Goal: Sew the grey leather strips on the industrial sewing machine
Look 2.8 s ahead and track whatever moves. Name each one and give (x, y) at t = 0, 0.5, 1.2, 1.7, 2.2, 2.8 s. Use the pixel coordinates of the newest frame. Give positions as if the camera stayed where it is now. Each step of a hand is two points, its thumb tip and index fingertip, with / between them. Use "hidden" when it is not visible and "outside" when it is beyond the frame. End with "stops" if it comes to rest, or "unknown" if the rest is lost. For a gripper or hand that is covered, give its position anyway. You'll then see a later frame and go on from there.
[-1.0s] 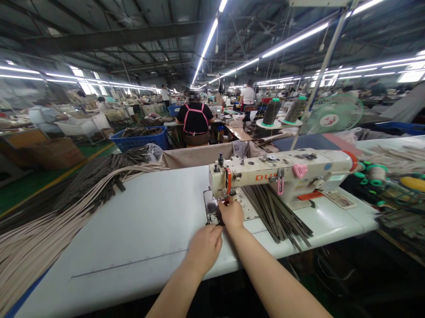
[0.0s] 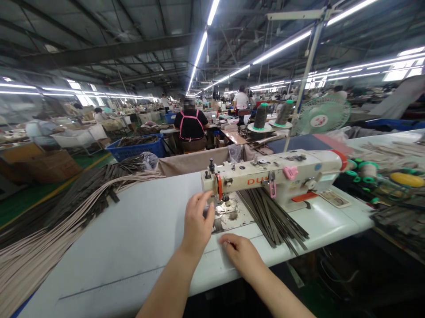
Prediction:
grey sewing thread: (217, 221) (220, 218) (224, 217) (225, 220) (225, 233) (228, 240)
left hand: (210, 203)/(213, 193) (214, 196)/(218, 195) (214, 206)/(221, 208) (217, 217)/(225, 216) (219, 247)/(221, 255) (230, 298)/(223, 303)
right hand: (228, 243)/(219, 243) (230, 245)/(222, 250) (231, 234)/(224, 239) (232, 234)/(224, 239) (232, 236)/(225, 241) (237, 239)/(231, 243)

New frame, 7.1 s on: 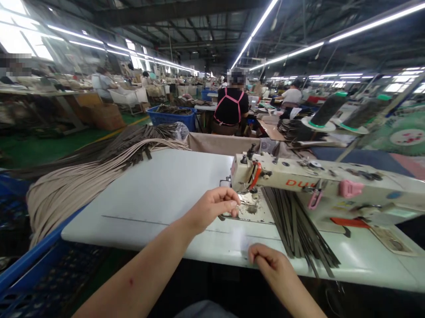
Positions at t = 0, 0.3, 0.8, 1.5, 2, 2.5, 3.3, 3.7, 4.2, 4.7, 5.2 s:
grey sewing thread: (242, 221) (253, 227) (254, 222) (253, 224) (257, 228) (239, 211) (244, 205) (245, 201) (243, 201) (238, 208) (238, 221)
left hand: (237, 203)/(239, 203) (238, 195)/(248, 197) (239, 217)/(247, 223) (242, 198)/(248, 198) (237, 225)/(248, 225) (230, 211)/(230, 218) (237, 199)/(237, 204) (242, 196)/(243, 198) (243, 199)/(243, 199) (232, 205)/(231, 214) (236, 207)/(244, 205)
right hand: (256, 256)/(254, 261) (273, 292)/(269, 300) (275, 268)/(272, 285) unknown

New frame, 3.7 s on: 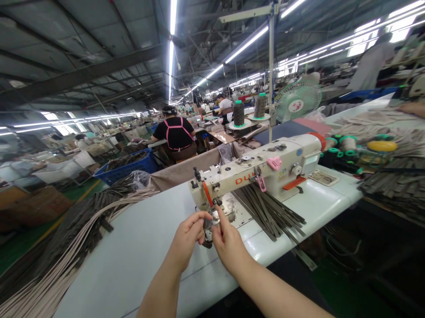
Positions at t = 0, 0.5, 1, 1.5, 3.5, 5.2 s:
grey sewing thread: (212, 218) (211, 219) (211, 228) (216, 240) (214, 233) (202, 223)
left hand: (205, 217)/(210, 217) (207, 219)/(209, 218) (200, 231)/(203, 240) (205, 230)/(213, 223) (210, 232)/(213, 238) (197, 228)/(201, 230)
right hand: (214, 226)/(214, 206) (214, 228)/(211, 207) (216, 233)/(213, 214) (230, 255)/(223, 263) outside unknown

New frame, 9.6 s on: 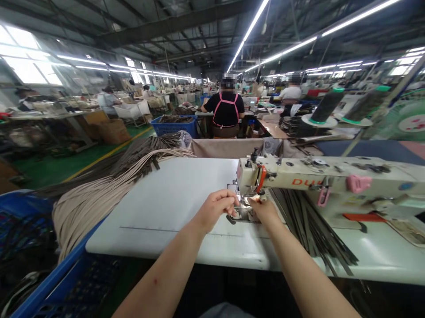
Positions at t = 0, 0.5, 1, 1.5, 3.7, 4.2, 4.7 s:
grey sewing thread: (244, 202) (249, 204) (257, 195) (260, 229) (256, 192) (263, 220) (259, 232)
left hand: (237, 199)/(238, 204) (243, 198)/(244, 202) (252, 193)/(258, 196) (252, 222)/(260, 230) (252, 190)/(255, 191) (274, 252)/(276, 253) (270, 253)/(272, 257)
right hand: (248, 198)/(252, 205) (251, 206)/(255, 209) (265, 228)/(262, 230) (268, 238)/(262, 242) unknown

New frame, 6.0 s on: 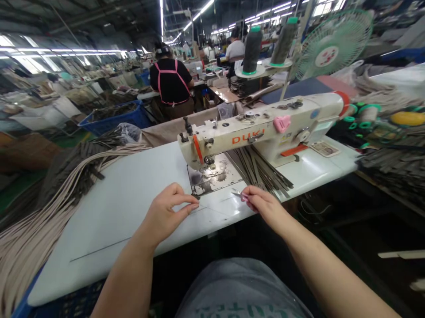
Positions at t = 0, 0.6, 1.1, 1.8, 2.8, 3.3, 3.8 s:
grey sewing thread: (201, 207) (202, 206) (200, 207) (198, 210) (197, 174) stops
small thread snips: (242, 196) (227, 212) (229, 209) (210, 205) (218, 201) (219, 202) hidden
left hand: (195, 203)/(198, 201) (193, 202)/(196, 199) (191, 201)/(193, 199) (199, 213)/(200, 213) (196, 174)/(195, 173) stops
right hand: (246, 196)/(246, 201) (225, 212)/(234, 221) (228, 210)/(238, 217) (211, 206)/(197, 200) (214, 199)/(211, 195) (215, 201)/(211, 199) unknown

